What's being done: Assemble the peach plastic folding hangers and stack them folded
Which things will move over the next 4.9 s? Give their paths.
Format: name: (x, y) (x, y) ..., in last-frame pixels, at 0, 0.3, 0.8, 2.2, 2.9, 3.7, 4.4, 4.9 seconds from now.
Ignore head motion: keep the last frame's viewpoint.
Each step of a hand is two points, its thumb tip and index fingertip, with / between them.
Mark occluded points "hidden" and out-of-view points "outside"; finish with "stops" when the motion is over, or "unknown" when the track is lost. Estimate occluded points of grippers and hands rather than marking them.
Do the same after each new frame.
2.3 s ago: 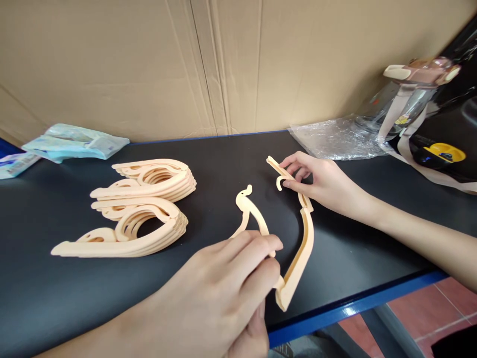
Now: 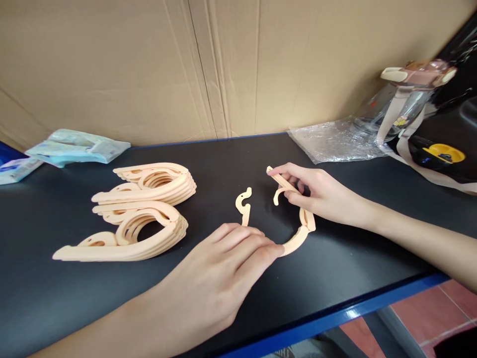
peach plastic folding hanger: (305, 228) (294, 234) (288, 243) (246, 262) (242, 259) (227, 218) (219, 216) (221, 207)
small peach plastic hook clip: (243, 207) (243, 207) (243, 207) (267, 199) (271, 198) (277, 200) (286, 196) (285, 206)
left hand: (247, 260)/(284, 253) (225, 234)/(262, 232) (219, 235)/(247, 236) (231, 236)/(241, 226) (232, 232)/(241, 224) (243, 248)/(267, 253) (248, 252)/(278, 248) (243, 231)/(256, 225)
right hand: (286, 194)/(267, 177) (278, 196)/(267, 190) (282, 204)/(271, 199) (274, 220)/(259, 215) (287, 196)/(276, 207) (280, 204)/(279, 205) (287, 204)/(292, 202) (279, 211)/(285, 214)

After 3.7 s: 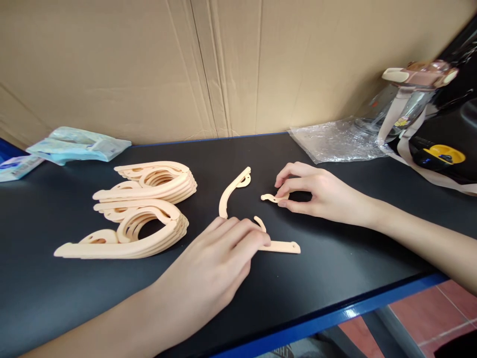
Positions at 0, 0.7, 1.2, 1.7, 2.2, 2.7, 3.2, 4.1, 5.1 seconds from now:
peach plastic folding hanger: (227, 217) (220, 215) (222, 206) (223, 206) (226, 208) (227, 209) (219, 212) (209, 208) (212, 205)
small peach plastic hook clip: (277, 199) (287, 195) (286, 205) (296, 236) (297, 236) (297, 236) (291, 208) (294, 230) (290, 233)
left hand: (244, 247)/(267, 252) (249, 251)/(278, 247) (243, 230)/(256, 224) (242, 232)/(260, 231) (249, 230)/(243, 229) (250, 229)/(240, 211) (270, 260)/(271, 241) (260, 237)/(257, 248) (260, 238)/(259, 248)
right hand: (280, 203)/(279, 205) (287, 204)/(292, 202) (279, 211)/(286, 213) (280, 252)/(282, 245) (281, 256)/(286, 248) (281, 256)/(287, 248) (283, 226)/(281, 216) (279, 253)/(298, 246) (277, 246)/(301, 246)

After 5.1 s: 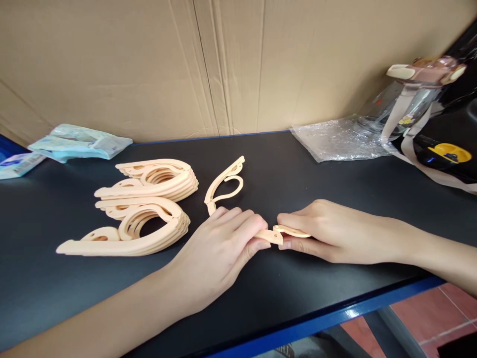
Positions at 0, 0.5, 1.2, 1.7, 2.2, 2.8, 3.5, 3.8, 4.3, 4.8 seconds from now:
peach plastic folding hanger: (213, 203) (215, 205) (217, 206) (211, 204) (212, 204) (214, 203) (215, 205) (215, 205) (228, 202) (246, 207)
small peach plastic hook clip: (293, 232) (294, 239) (296, 242) (303, 266) (298, 232) (296, 240) (301, 232) (295, 225) (287, 229) (285, 238)
left hand: (262, 236)/(261, 247) (266, 241)/(259, 254) (266, 243)/(262, 255) (265, 234)/(279, 228) (266, 237)/(268, 242) (262, 239)/(271, 245) (262, 239)/(275, 240) (255, 242)/(280, 241) (260, 241)/(275, 242) (243, 219)/(256, 204)
right hand: (279, 244)/(304, 244) (281, 252)/(300, 254) (284, 258)/(302, 257) (284, 279)/(318, 272) (287, 244)/(307, 253) (284, 246)/(302, 257) (286, 257)/(295, 235) (284, 251)/(282, 220) (287, 277)/(276, 235) (285, 266)/(280, 246)

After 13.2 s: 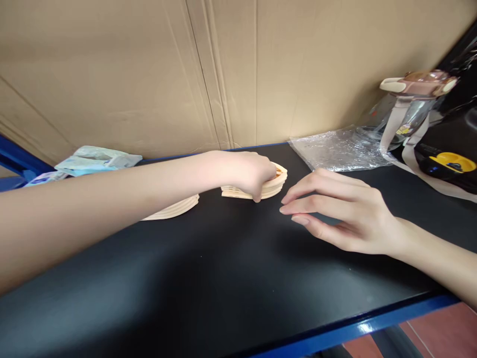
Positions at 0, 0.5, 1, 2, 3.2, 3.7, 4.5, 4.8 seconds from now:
stack of folded peach hangers: (255, 180) (249, 171) (248, 170) stops
clear plastic bag: (338, 150) (338, 150) (338, 150) (338, 150) (338, 150) (320, 154) (301, 239) (274, 270)
left hand: (259, 199)/(262, 194) (248, 183)/(257, 168) (231, 192)/(251, 145) (234, 193)/(248, 158) (238, 237)/(248, 211) (239, 242)/(253, 226) (240, 251)/(255, 234) (242, 251)/(250, 223)
right hand: (296, 215)/(289, 220) (291, 198)/(282, 186) (260, 183)/(258, 153) (261, 189)/(258, 157) (315, 171)/(316, 153) (335, 145)/(335, 150) (287, 332)/(275, 295) (327, 207)/(343, 217)

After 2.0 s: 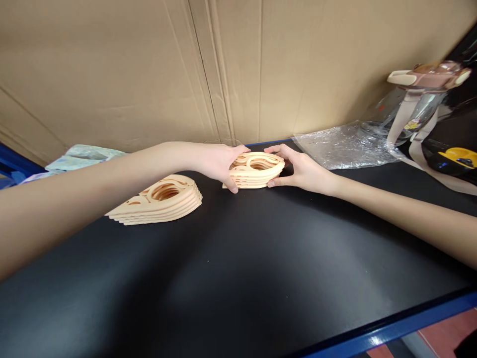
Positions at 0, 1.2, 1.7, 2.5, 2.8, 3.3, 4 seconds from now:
clear plastic bag: (345, 146) (345, 146) (336, 150) (320, 243) (297, 281) (298, 265) (295, 272)
left hand: (240, 193)/(251, 156) (247, 240)/(256, 212) (247, 245)/(261, 227) (251, 256)/(265, 236) (251, 255)/(259, 225) (239, 263)/(250, 224) (249, 280)/(247, 209)
right hand: (267, 188)/(263, 154) (322, 168)/(321, 149) (344, 141)/(342, 146) (313, 349)/(292, 304) (339, 206)/(357, 217) (308, 229)/(325, 240) (295, 269)/(254, 252)

